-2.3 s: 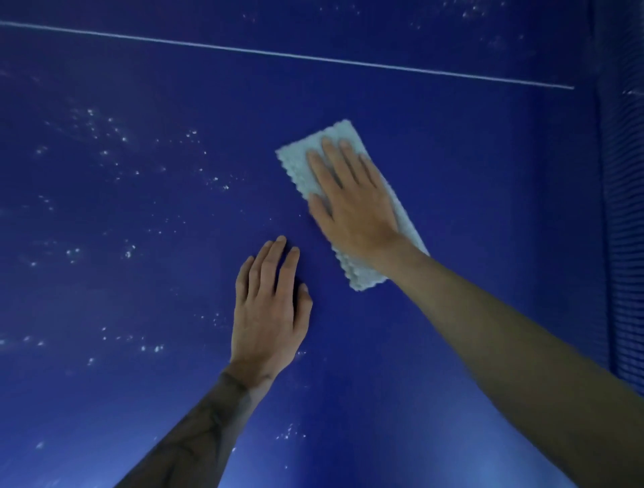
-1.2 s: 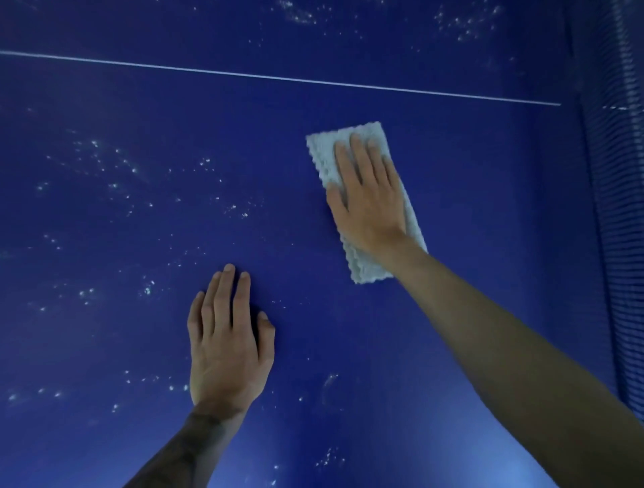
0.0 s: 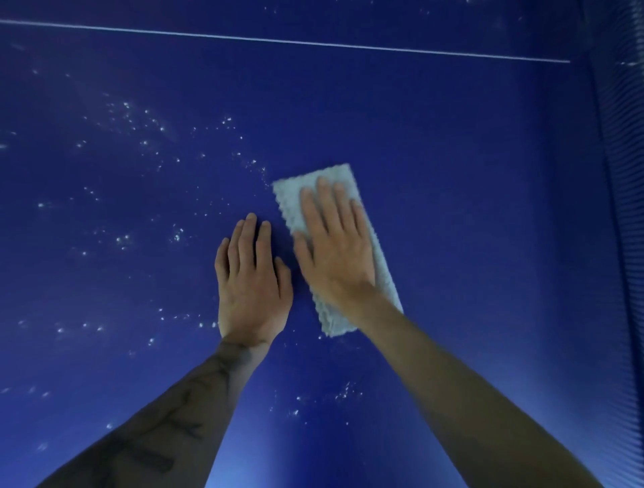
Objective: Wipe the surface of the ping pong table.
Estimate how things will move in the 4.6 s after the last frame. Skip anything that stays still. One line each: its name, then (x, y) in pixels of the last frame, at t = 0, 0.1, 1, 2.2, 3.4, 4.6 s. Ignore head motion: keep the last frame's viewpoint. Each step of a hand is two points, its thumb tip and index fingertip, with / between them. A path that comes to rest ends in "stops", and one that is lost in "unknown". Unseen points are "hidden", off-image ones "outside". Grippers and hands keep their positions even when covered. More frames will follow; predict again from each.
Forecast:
light blue cleaning cloth: (337, 250) (355, 278) (326, 314) (392, 364) (333, 442) outside
left hand: (270, 259)/(254, 226) (268, 259)/(254, 226) (261, 320)/(244, 284) (250, 412)/(234, 368) (243, 428)/(232, 385) (236, 466)/(227, 417)
right hand: (304, 229)/(316, 188) (320, 260)/(328, 216) (290, 297)/(295, 251) (361, 336)/(379, 292) (298, 419)/(308, 370) (366, 483)/(370, 432)

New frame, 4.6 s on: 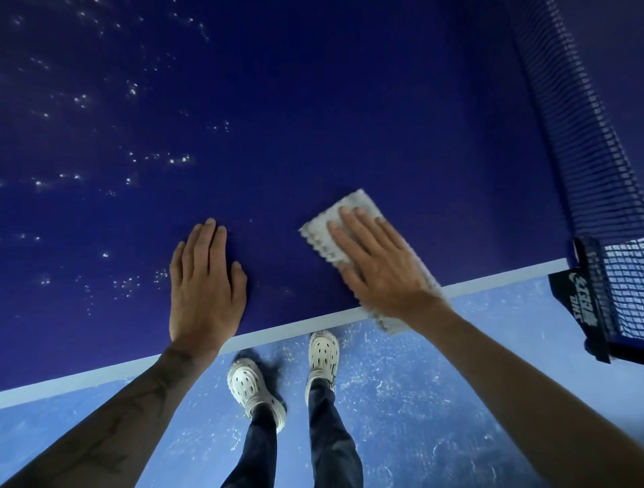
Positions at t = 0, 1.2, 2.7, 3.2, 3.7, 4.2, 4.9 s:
light blue cleaning cloth: (373, 262) (219, 272) (175, 201) (190, 156) (189, 122) (212, 99) (231, 46)
left hand: (228, 261)/(212, 229) (118, 234)/(104, 204) (96, 220)/(96, 197) (99, 128)/(83, 100) (103, 98)/(86, 73) stops
right hand: (343, 256)/(338, 217) (185, 250)/(203, 208) (138, 183)/(147, 141) (153, 140)/(157, 100) (152, 105)/(155, 67) (178, 82)/(185, 45) (197, 23)/outside

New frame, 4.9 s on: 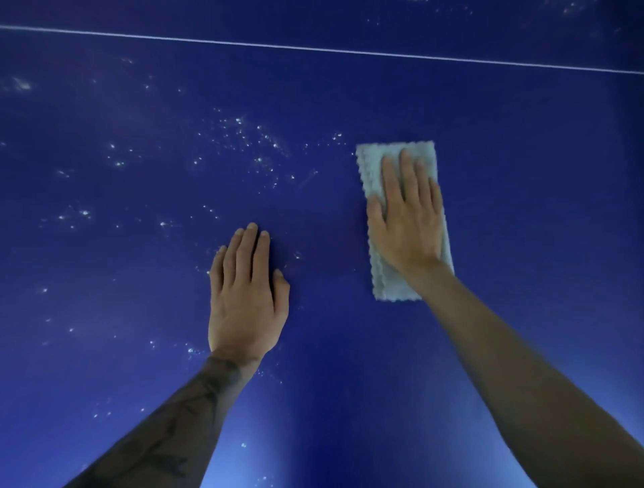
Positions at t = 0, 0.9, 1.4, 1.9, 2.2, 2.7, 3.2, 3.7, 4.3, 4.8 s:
light blue cleaning cloth: (406, 220) (349, 192) (350, 168) (331, 177) (273, 146) (241, 132) (229, 150) (243, 206) (286, 267) (274, 295)
left hand: (268, 269)/(254, 234) (270, 269)/(255, 235) (270, 269)/(255, 235) (245, 262)/(232, 226) (185, 237)/(167, 204) (188, 238)/(169, 203) (186, 237)/(167, 202) (185, 237)/(166, 201) (177, 240)/(167, 203) (154, 302)/(142, 266)
right hand: (378, 195)/(396, 158) (313, 179)/(315, 135) (316, 151)/(324, 109) (297, 153)/(313, 114) (235, 122)/(258, 84) (200, 112)/(217, 71) (187, 132)/(199, 89) (203, 190)/(214, 145) (250, 248)/(258, 202) (235, 278)/(242, 231)

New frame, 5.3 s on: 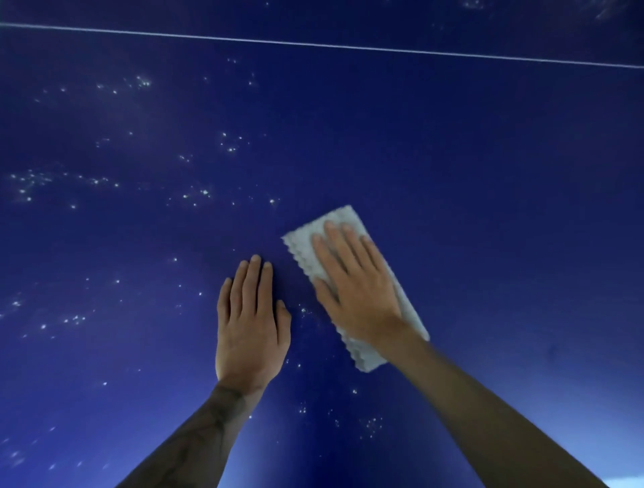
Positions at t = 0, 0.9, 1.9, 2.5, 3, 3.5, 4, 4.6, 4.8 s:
light blue cleaning cloth: (355, 288) (346, 311) (359, 365) (344, 430) (331, 439) (283, 449) (264, 438) (217, 457) (272, 391)
left hand: (273, 301)/(257, 267) (266, 305)/(252, 271) (257, 381)/(238, 343) (254, 383)/(239, 345) (247, 398)/(236, 357) (206, 431)/(199, 387) (189, 428)/(187, 382) (142, 377)/(143, 337) (143, 376)/(144, 336)
right hand: (320, 274)/(324, 231) (313, 294)/(322, 250) (325, 349)/(333, 302) (307, 416)/(311, 369) (294, 424)/(302, 374) (249, 434)/(263, 382) (232, 416)/(253, 369) (191, 427)/(212, 379) (250, 360)/(282, 323)

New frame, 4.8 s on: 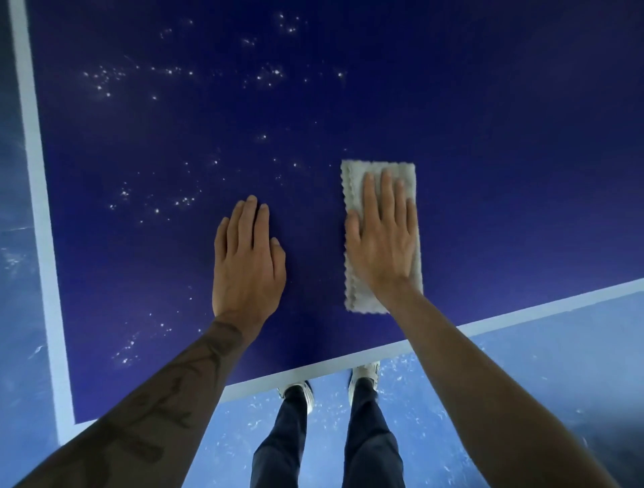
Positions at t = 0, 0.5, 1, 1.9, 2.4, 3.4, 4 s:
light blue cleaning cloth: (381, 236) (380, 208) (385, 169) (361, 142) (348, 106) (332, 47) outside
left hand: (266, 237)/(255, 207) (267, 239)/(255, 207) (270, 219)/(253, 187) (252, 118)/(230, 87) (253, 118)/(229, 89) (252, 121)/(229, 93) (253, 123)/(231, 94)
right hand: (358, 210)/(379, 175) (354, 182)/(375, 147) (359, 146)/(378, 111) (329, 126)/(333, 86) (316, 90)/(320, 52) (298, 31)/outside outside

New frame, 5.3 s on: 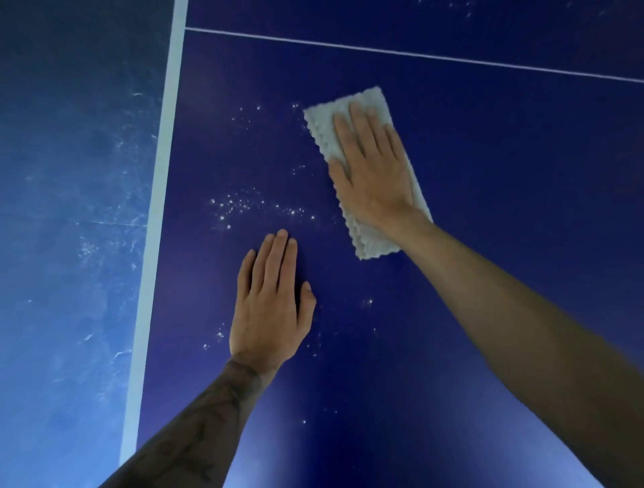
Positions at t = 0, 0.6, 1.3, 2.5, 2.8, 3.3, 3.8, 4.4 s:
light blue cleaning cloth: (368, 173) (374, 193) (379, 205) (362, 347) (350, 326) (363, 364) (356, 389) (316, 448)
left hand: (299, 280)/(282, 241) (299, 280)/(282, 241) (297, 280)/(282, 241) (265, 361)/(254, 321) (264, 360)/(254, 321) (261, 363)/(256, 323) (245, 438)/(233, 395) (241, 437)/(231, 397)
right hand: (336, 157)/(346, 111) (338, 177)/(347, 131) (351, 177)/(374, 136) (325, 325)/(338, 277) (319, 302)/(340, 257) (333, 338)/(356, 294) (326, 368)/(349, 321) (282, 426)/(300, 378)

